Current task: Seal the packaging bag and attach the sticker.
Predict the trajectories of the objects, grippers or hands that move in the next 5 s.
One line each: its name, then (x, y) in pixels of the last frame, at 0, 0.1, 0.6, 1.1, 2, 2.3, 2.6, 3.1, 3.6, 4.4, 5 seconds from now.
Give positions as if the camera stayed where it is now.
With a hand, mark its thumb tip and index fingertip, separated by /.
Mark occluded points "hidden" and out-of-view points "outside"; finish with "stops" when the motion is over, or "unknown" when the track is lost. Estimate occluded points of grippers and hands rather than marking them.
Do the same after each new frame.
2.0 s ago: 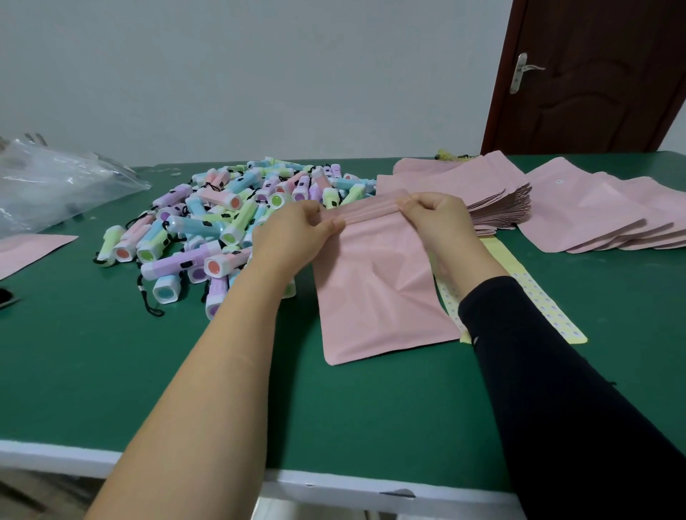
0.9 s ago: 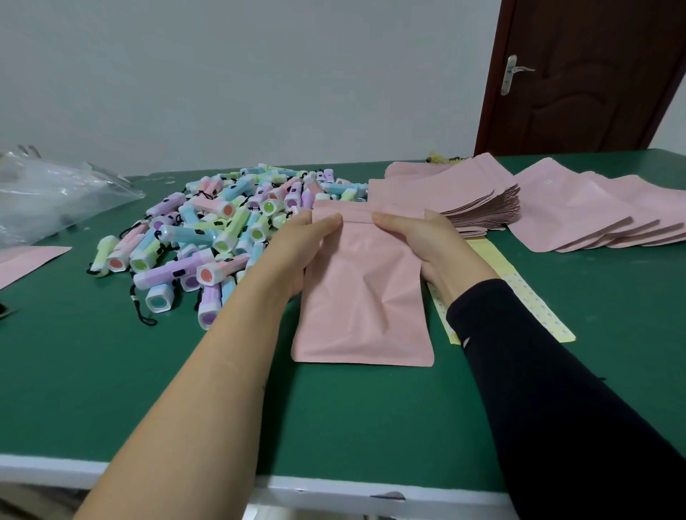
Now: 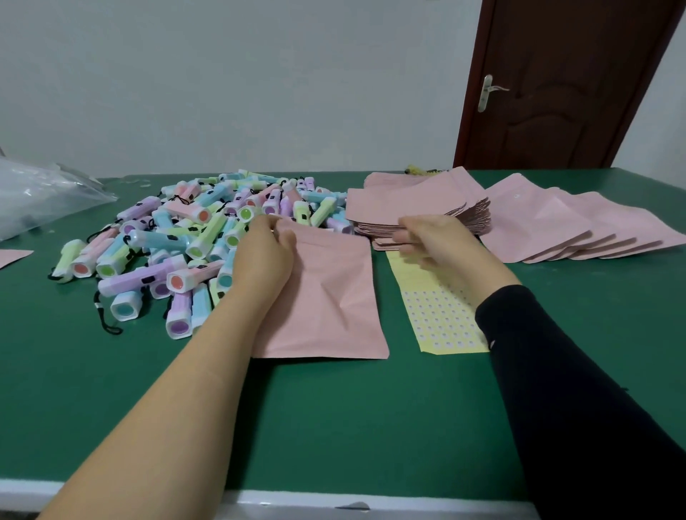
filled pink packaging bag: (323, 294) (329, 297) (325, 299) (325, 299) (325, 299) (325, 299) (325, 299) (321, 305) (339, 209) (351, 229) (326, 282)
small round sticker: hidden hidden hidden hidden (430, 274) (429, 274) (431, 255) (369, 273) (377, 186) (402, 190) (364, 244)
left hand: (281, 228)/(278, 223) (287, 236)/(284, 220) (406, 273)/(400, 250) (423, 279)/(414, 268) (396, 264)/(406, 270) (398, 265)/(405, 271) (411, 270)/(405, 267) (320, 252)/(316, 261) (344, 202)/(325, 185) (338, 235)/(350, 225) (312, 235)/(321, 229)
right hand: (405, 219)/(394, 223) (424, 232)/(413, 230) (428, 300)/(417, 262) (432, 288)/(427, 270) (427, 274)/(431, 263) (426, 273)/(431, 268) (427, 249)/(431, 251) (365, 260)/(364, 270) (385, 193)/(380, 189) (403, 191)/(404, 188) (366, 240)/(364, 242)

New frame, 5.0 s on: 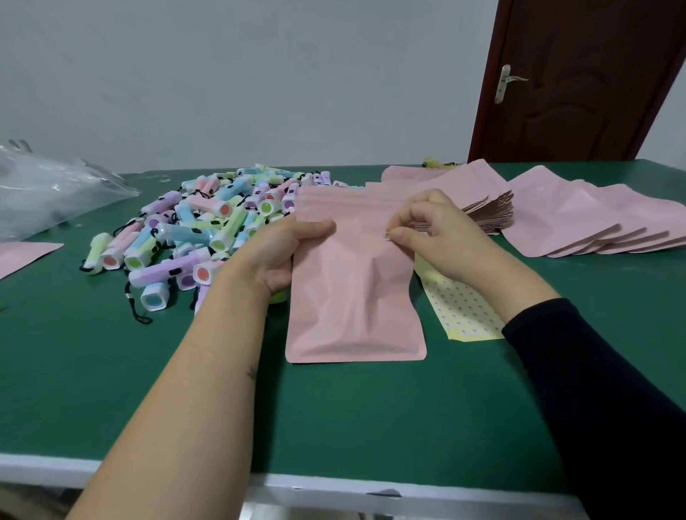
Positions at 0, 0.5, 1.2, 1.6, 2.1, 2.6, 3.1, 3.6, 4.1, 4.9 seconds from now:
filled pink packaging bag: (354, 274) (357, 273) (357, 268) (353, 266) (365, 243) (372, 237) (372, 235) (371, 221) (383, 212) (392, 194)
small round sticker: (387, 237) (384, 242) (381, 241) hidden hidden hidden (396, 209) (392, 192) (401, 183) (401, 165)
left hand: (334, 229)/(342, 222) (336, 225)/(346, 222) (334, 219)/(346, 220) (330, 212)/(343, 216) (344, 220)/(350, 205) (354, 224)/(361, 218) (357, 224)/(362, 219) (360, 231)/(365, 226) (372, 253)/(375, 241) (385, 240)/(385, 232)
right hand: (388, 233)/(387, 236) (390, 238)/(384, 245) (387, 234)/(382, 219) (374, 234)/(381, 246) (385, 215)/(388, 223) (385, 213)/(387, 224) (377, 231)/(379, 231) (384, 241)/(387, 234) (398, 234)/(401, 228) (404, 226)/(403, 216)

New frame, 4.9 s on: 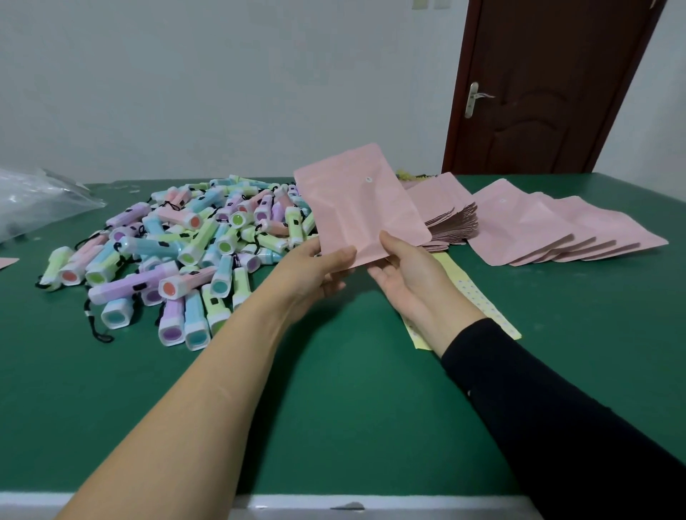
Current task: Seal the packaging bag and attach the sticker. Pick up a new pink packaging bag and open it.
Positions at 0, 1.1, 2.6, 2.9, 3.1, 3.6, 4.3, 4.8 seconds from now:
filled pink packaging bag: (360, 207) (522, 189) (508, 202) (508, 201) (509, 204) (508, 210) (511, 219) (511, 219)
left hand: (355, 251)/(355, 243) (370, 265)/(377, 261) (382, 274)/(388, 272) stops
right hand: (374, 237)/(373, 227) (529, 210)/(525, 209) (477, 232)/(498, 205) (484, 234)/(496, 213) (494, 234)/(500, 211) (500, 226)/(544, 208) (543, 231)/(605, 225) (516, 246)/(560, 218)

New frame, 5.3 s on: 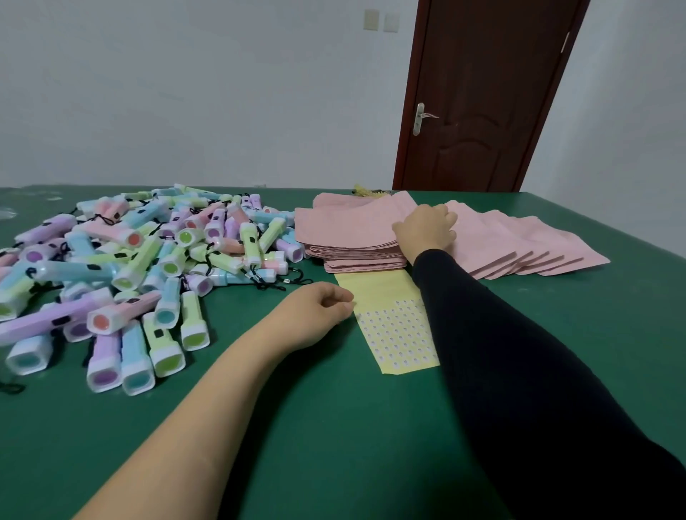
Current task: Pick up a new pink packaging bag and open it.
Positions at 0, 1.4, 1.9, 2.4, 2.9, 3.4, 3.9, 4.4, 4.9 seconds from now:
pink packaging bag: (354, 223) (271, 214) (275, 215) (273, 210) (281, 209) (282, 215) (258, 206) (272, 215) (283, 214)
left hand: (353, 303)/(354, 298) (281, 216)/(276, 222) (281, 221)/(283, 223) (287, 225)/(280, 227) (289, 242)/(288, 248) (282, 247)/(280, 259) (287, 238)/(297, 255) (288, 247)/(289, 253) (286, 240)/(296, 237)
right hand: (403, 218)/(418, 216) (279, 255)/(274, 239) (289, 237)/(285, 226) (302, 238)/(289, 228) (305, 249)/(293, 247) (307, 249)/(307, 270) (296, 237)/(289, 215) (301, 247)/(293, 258) (306, 251)/(304, 272)

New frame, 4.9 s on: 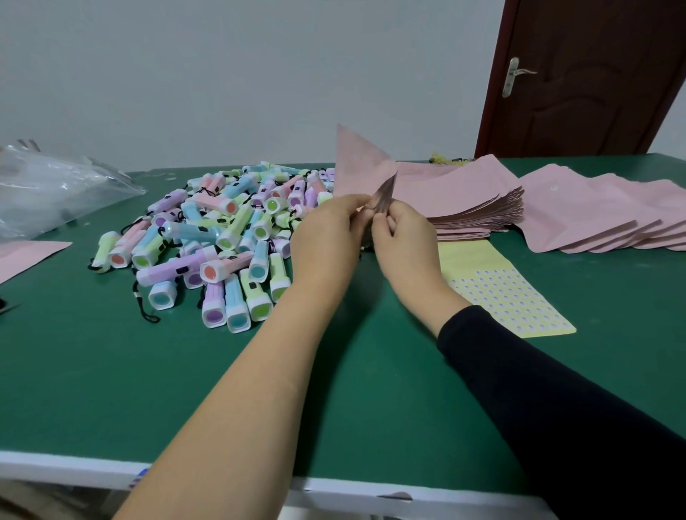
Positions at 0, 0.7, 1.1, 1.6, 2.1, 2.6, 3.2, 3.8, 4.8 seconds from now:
pink packaging bag: (362, 176) (377, 200) (382, 195) (360, 178) (356, 182) (379, 191) (391, 177) (383, 193) (379, 202)
left hand: (364, 204)/(373, 201) (363, 211)/(359, 221) (363, 204)/(361, 215) (371, 218)/(370, 194) (400, 210)/(397, 211) (377, 233)/(386, 171) (360, 240)/(346, 181) (374, 230)/(368, 211) (387, 192)/(401, 203)
right hand: (383, 215)/(381, 235) (389, 225)/(396, 240) (389, 218)/(398, 234) (383, 219)/(361, 197) (373, 227)/(355, 190) (384, 226)/(376, 207) (389, 220)/(383, 209) (391, 227)/(382, 185) (413, 233)/(389, 182)

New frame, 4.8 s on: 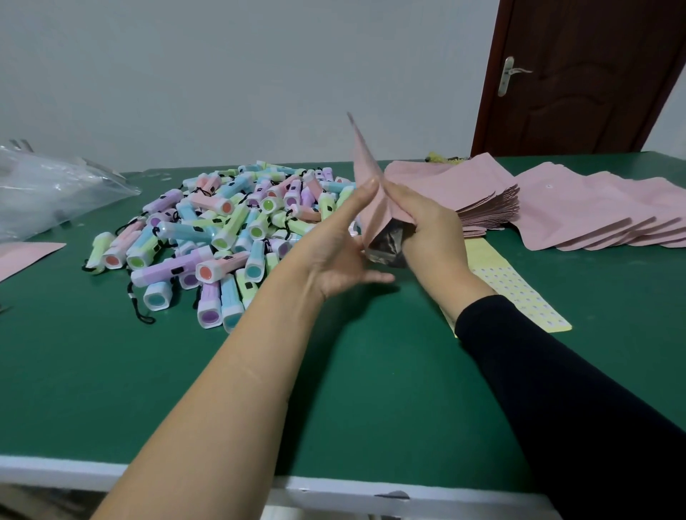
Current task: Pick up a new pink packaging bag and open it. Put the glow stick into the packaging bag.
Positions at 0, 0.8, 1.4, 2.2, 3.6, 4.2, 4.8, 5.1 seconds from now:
pink packaging bag: (375, 201) (365, 204) (365, 203) (365, 211) (264, 167) (279, 174) (317, 182) (329, 180)
green glow stick: hidden hidden hidden hidden (327, 221) (354, 233) (343, 165) (336, 189)
left hand: (383, 190)/(397, 201) (378, 195)/(398, 214) (371, 192)/(399, 214) (384, 200)/(405, 210) (247, 153)/(295, 152) (245, 160)/(307, 161) (272, 164)/(355, 164) (299, 164)/(371, 169)
right hand: (409, 232)/(385, 180) (394, 219)/(395, 180) (393, 219)/(407, 181) (388, 232)/(387, 220) (380, 203)/(384, 185) (359, 235)/(353, 217) (359, 174)/(368, 138) (348, 199)/(346, 197)

